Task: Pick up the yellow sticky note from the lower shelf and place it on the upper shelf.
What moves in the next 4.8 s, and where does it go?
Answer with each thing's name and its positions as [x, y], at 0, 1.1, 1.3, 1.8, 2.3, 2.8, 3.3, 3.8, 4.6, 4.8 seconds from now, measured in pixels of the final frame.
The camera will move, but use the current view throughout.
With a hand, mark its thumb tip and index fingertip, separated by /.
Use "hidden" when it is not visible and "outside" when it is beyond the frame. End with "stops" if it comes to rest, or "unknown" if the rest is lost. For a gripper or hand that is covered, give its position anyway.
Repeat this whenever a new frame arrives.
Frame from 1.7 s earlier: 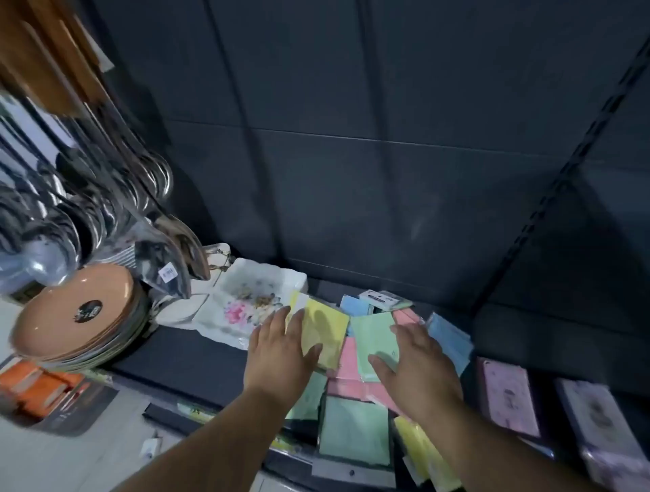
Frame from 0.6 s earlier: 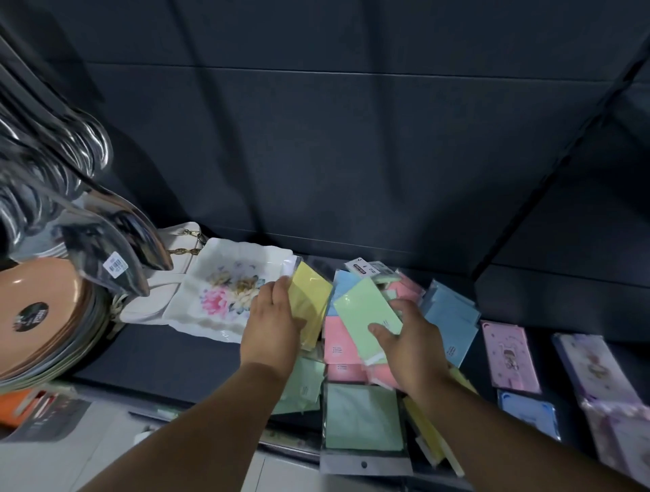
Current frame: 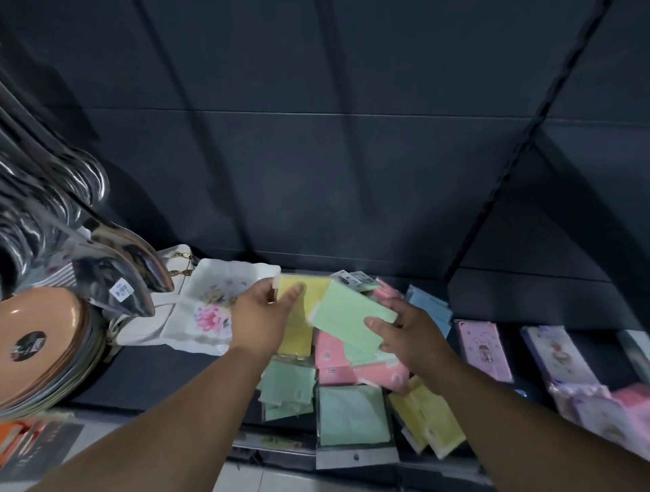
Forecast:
yellow sticky note pack with header: [303, 298] [319, 296] [313, 291] [309, 215] [400, 51] outside outside outside outside outside
green sticky note pack: [350, 315] [357, 311] [354, 308] [361, 242] [573, 49] outside outside outside outside outside
blue sticky note pack: [430, 307] [417, 323] [420, 327] [439, 241] [629, 100] outside outside outside outside outside
left hand: [298, 282]/[283, 306] [340, 297]/[313, 269] [334, 294]/[307, 265] [330, 224]/[294, 178] [457, 64]/outside outside outside outside outside outside
right hand: [365, 318]/[366, 308] [414, 348]/[431, 314] [422, 332]/[428, 327] [462, 239]/[465, 226] outside outside outside outside outside outside

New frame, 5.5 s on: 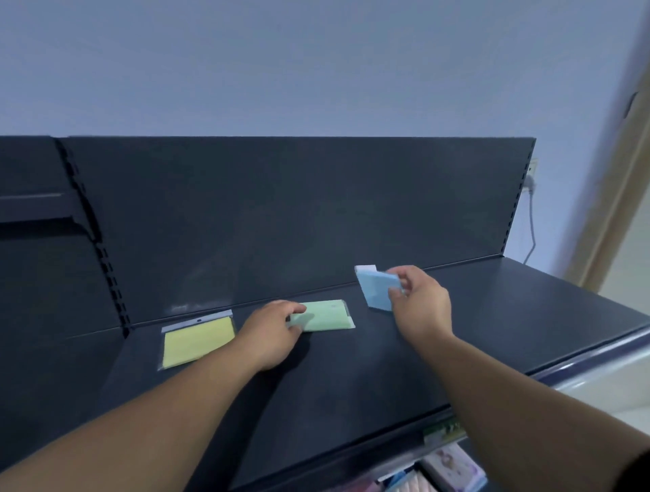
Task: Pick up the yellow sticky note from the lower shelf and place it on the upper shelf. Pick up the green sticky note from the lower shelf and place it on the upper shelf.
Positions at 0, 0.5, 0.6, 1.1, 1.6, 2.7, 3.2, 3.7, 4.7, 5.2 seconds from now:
green sticky note pack: [323, 315] [332, 313] [303, 313] [330, 305] [312, 314] stops
blue sticky note pack: [378, 288] [397, 291] [400, 290] [413, 284] stops
left hand: [299, 319]/[304, 299] [355, 317]/[352, 303] [358, 315]/[355, 300] [356, 304]/[336, 287] [113, 401]/[60, 362] outside outside outside outside outside
right hand: [400, 289]/[388, 275] [424, 293]/[401, 292] [420, 293]/[403, 293] [378, 287]/[372, 280] [165, 373]/[172, 328] outside outside outside outside outside

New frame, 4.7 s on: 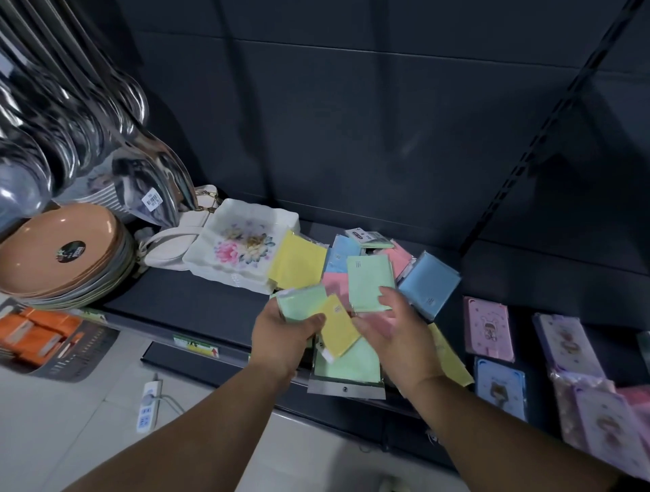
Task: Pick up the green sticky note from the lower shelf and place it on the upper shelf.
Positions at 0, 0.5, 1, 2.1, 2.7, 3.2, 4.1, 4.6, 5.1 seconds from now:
small green sticky note pack: [301, 302] [294, 296] [276, 284] [491, 31] hidden hidden outside outside outside
small yellow sticky note pack: [336, 326] [330, 315] [317, 305] [547, 155] hidden hidden outside outside outside
green sticky note pack with label: [370, 282] [366, 282] [364, 289] outside hidden hidden outside stops
left hand: [323, 317]/[304, 300] [317, 306]/[295, 289] [299, 296]/[279, 280] [560, 70]/outside unknown
right hand: [350, 323]/[374, 289] [361, 313]/[365, 273] [363, 311]/[355, 289] unknown

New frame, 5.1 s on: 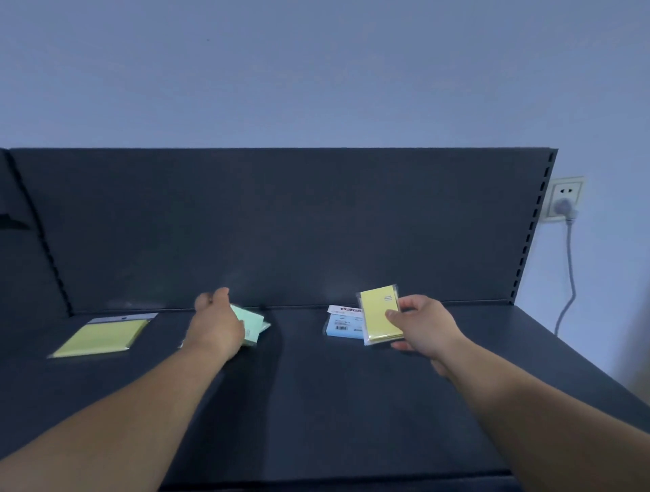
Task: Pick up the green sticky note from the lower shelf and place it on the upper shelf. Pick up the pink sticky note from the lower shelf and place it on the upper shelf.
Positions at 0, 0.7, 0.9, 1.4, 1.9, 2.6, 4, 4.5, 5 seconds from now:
small yellow sticky note pack: [381, 313] [227, 301] [122, 313] [109, 336] stops
left hand: [234, 320]/[222, 289] [210, 296]/[212, 283] [99, 301]/[89, 286] [49, 334]/[43, 302] outside outside outside outside outside
right hand: [389, 309]/[389, 304] [269, 311]/[271, 287] [206, 317]/[209, 295] [63, 356]/[103, 311] outside outside outside outside outside

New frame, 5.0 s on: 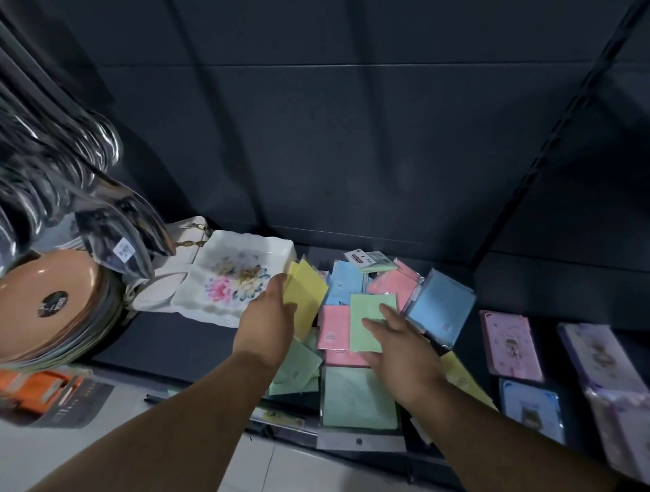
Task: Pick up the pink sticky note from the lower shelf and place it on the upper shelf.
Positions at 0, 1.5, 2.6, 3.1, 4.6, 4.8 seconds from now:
large yellow sticky note pack: [304, 294] [526, 150] outside outside outside outside
left hand: [287, 301]/[283, 274] [514, 147]/[482, 139] unknown
right hand: [361, 347]/[362, 310] outside unknown

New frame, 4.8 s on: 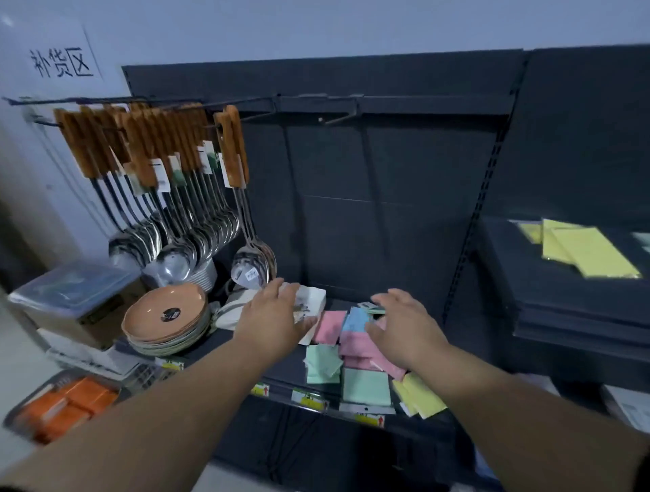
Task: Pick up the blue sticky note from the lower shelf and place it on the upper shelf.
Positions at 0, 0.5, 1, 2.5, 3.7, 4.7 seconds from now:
large green sticky note pack with header: [366, 389] [366, 389] [371, 389] [336, 334] [329, 293] [622, 220]
yellow sticky note pack: [424, 395] [424, 395] [413, 388] [388, 347] [374, 315] outside
pink sticky note pack: [357, 344] [357, 344] [357, 344] [362, 344] [357, 303] outside
left hand: [314, 312]/[295, 277] [334, 360]/[318, 332] [375, 411]/[357, 368] [323, 323]/[323, 326] [320, 298]/[320, 280] [605, 230]/[610, 195]
right hand: [366, 320]/[371, 292] [397, 368]/[403, 346] [410, 399]/[416, 373] [379, 355]/[390, 330] [381, 327]/[365, 299] outside

